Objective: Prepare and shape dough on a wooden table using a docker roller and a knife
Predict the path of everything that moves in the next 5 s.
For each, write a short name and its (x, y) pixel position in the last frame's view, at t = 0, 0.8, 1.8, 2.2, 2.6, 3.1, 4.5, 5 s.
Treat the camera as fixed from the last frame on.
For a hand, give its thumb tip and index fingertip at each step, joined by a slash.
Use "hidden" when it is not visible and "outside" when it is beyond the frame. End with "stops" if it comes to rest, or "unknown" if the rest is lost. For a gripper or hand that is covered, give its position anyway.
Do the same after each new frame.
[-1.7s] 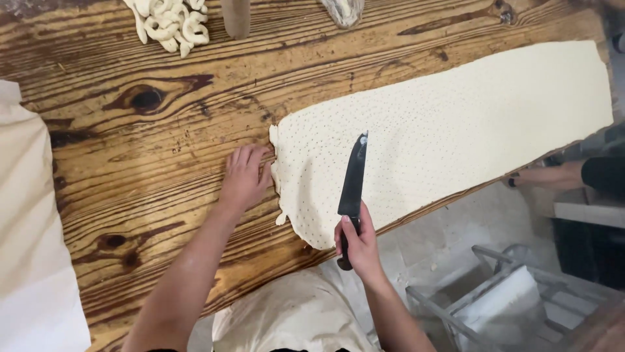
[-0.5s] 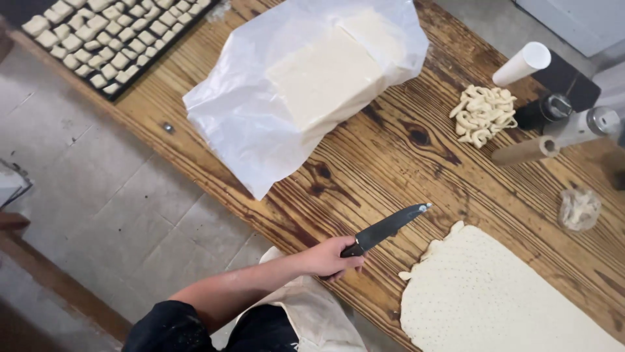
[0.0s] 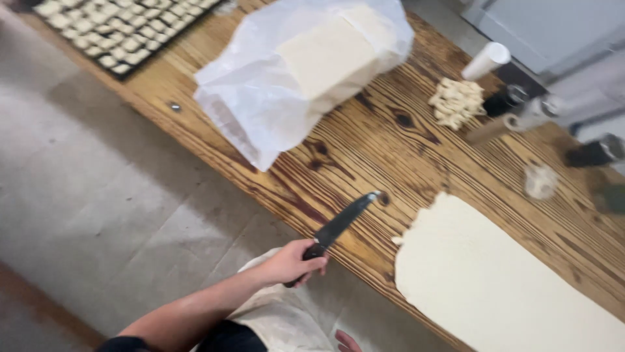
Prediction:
black kitchen knife: (330, 233) (407, 276) (344, 229) (338, 143) (335, 128) (350, 142) (381, 168) (423, 243)
left hand: (325, 258)/(322, 263) (388, 268)/(396, 257) unknown
right hand: (334, 350)/(338, 331) (379, 300)/(383, 271) (337, 244)/(336, 240) (337, 162)/(334, 166) (334, 144)/(333, 146) (352, 157)/(340, 161) (375, 184)/(377, 177) (415, 246)/(438, 240)

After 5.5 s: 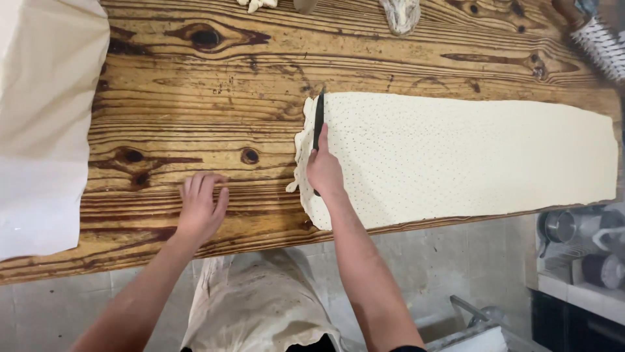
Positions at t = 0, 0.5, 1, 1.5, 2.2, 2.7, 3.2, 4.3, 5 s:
black kitchen knife: (317, 140) (315, 136) (318, 185) (320, 218) (350, 236) (367, 246) (391, 259) (429, 312) (472, 312)
ragged dough strip: (302, 156) (302, 156) (302, 156) (302, 156) (287, 188) (253, 183) (269, 73) hidden hidden
left hand: (224, 190)/(223, 182) (338, 107)/(337, 64) (342, 106)/(336, 86) (343, 115)/(344, 94) (277, 197)/(270, 186) (237, 181)/(237, 154) (276, 90)/(251, 52) (380, 210)/(362, 184) (512, 204)/(509, 191)
right hand: (311, 154)/(323, 126) (309, 152)/(325, 125) (322, 211)/(322, 183) (340, 254)/(331, 227) (349, 261)/(356, 229) (365, 265)/(376, 236) (386, 274)/(401, 250) (422, 316)/(420, 320) (469, 314)/(469, 318)

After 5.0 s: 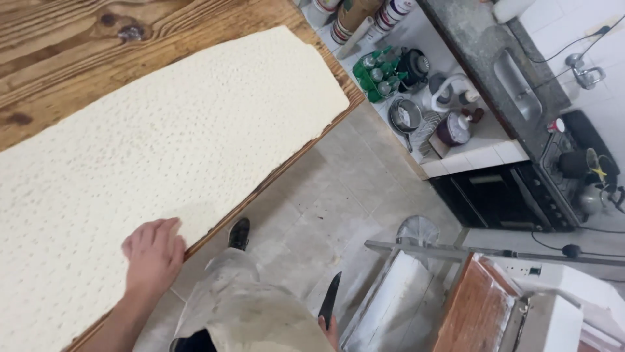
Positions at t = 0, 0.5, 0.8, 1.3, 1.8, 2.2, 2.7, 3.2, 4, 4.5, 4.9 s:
black kitchen knife: (328, 307) (378, 141) (346, 54) (320, 30) (319, 33) (335, 56) (342, 77) (355, 85) (392, 51) (342, 56) (285, 89)
short dough strip: hidden hidden hidden hidden hidden (333, 26) (333, 26) (340, 32) (345, 110) (240, 230) hidden
left hand: (181, 242)/(179, 223) (355, 130)/(352, 126) (329, 119)/(327, 116) (330, 86)/(325, 82) (306, 42)/(289, 31) (305, 42)/(288, 29) (316, 48)/(307, 36) (330, 54)/(324, 48) (294, 136)/(304, 127) (207, 276)/(205, 257) unknown
right hand: (322, 315)/(332, 312) (376, 156)/(384, 139) (355, 68)/(346, 48) (336, 43)/(320, 27) (340, 46)/(321, 33) (354, 73)/(339, 55) (360, 96)/(348, 79) (366, 99)/(358, 81) (398, 64)/(395, 39) (343, 72)/(334, 45) (298, 108)/(292, 78)

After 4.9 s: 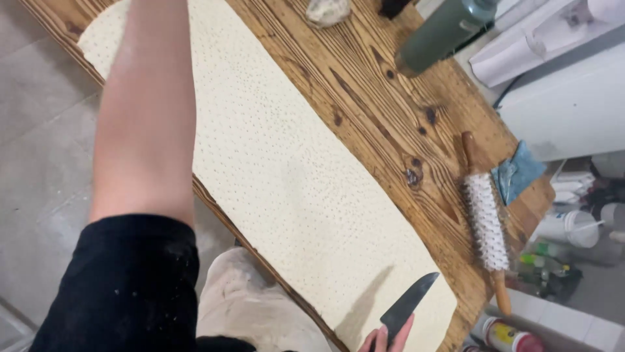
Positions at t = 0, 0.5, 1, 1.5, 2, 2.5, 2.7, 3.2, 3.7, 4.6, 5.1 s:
black kitchen knife: (401, 310) (339, 228) (100, 93) (68, 50) (81, 54) (116, 95) (132, 114) (190, 183) (255, 257) outside outside
long thin dough strip: hidden hidden hidden hidden hidden (63, 75) (63, 75) (128, 153) (224, 252) (285, 297) (330, 344)
right hand: (386, 328)/(414, 317) (325, 244)/(343, 223) (111, 111)/(103, 81) (82, 69)/(67, 38) (101, 75)/(84, 46) (132, 117)/(123, 94) (147, 136)/(146, 117) (205, 210)/(199, 186) (275, 283)/(260, 253) outside outside

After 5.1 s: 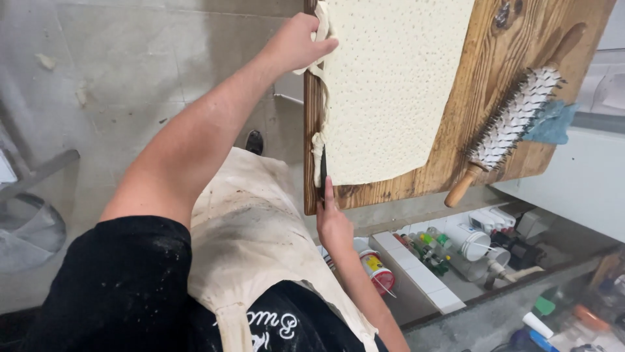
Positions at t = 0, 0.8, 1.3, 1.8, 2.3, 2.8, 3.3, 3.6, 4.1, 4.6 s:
black kitchen knife: (323, 176) (376, 185) (408, 124) outside outside outside outside outside outside outside
long perforated dough sheet: (391, 68) (391, 68) (391, 68) (391, 68) (391, 68) (391, 68) (391, 68) (391, 68) outside outside
long thin dough strip: (319, 64) (336, 110) (377, 118) outside outside outside outside stops
left hand: (336, 41)/(309, 41) (351, 108)/(348, 107) (373, 138)/(352, 126) outside outside unknown
right hand: (317, 206)/(330, 179) (358, 204)/(358, 198) (365, 135)/(388, 128) outside outside outside outside outside outside outside

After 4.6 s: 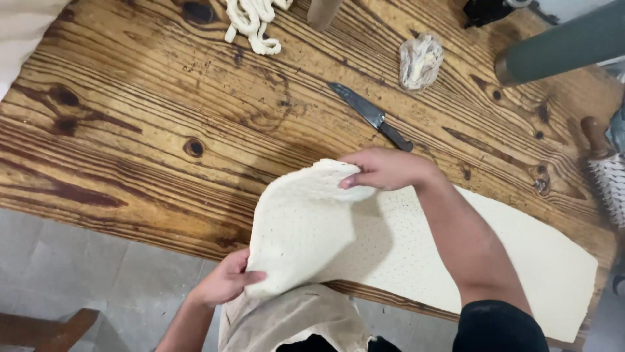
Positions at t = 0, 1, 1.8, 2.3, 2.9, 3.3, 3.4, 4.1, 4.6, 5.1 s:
long perforated dough sheet: (420, 244) (415, 237) (425, 236) (427, 241) (440, 249) (450, 257) (447, 254) (444, 249) (420, 236) (420, 236)
left hand: (265, 277)/(276, 258) (276, 273)/(270, 271) (341, 257)/(333, 235) (350, 268)/(344, 251) (280, 266)/(274, 259) (266, 249)/(253, 243) (252, 252)/(238, 241) (258, 192)/(258, 170) (280, 145)/(278, 126) (382, 285)/(377, 248)
right hand: (341, 187)/(347, 184) (335, 269)/(321, 243) (381, 281)/(376, 263) (400, 288)/(402, 274) (395, 317)/(401, 299) (393, 307)/(395, 291) (394, 304)/(395, 288) (379, 288)/(381, 273) (389, 343)/(396, 335) outside/(365, 348)

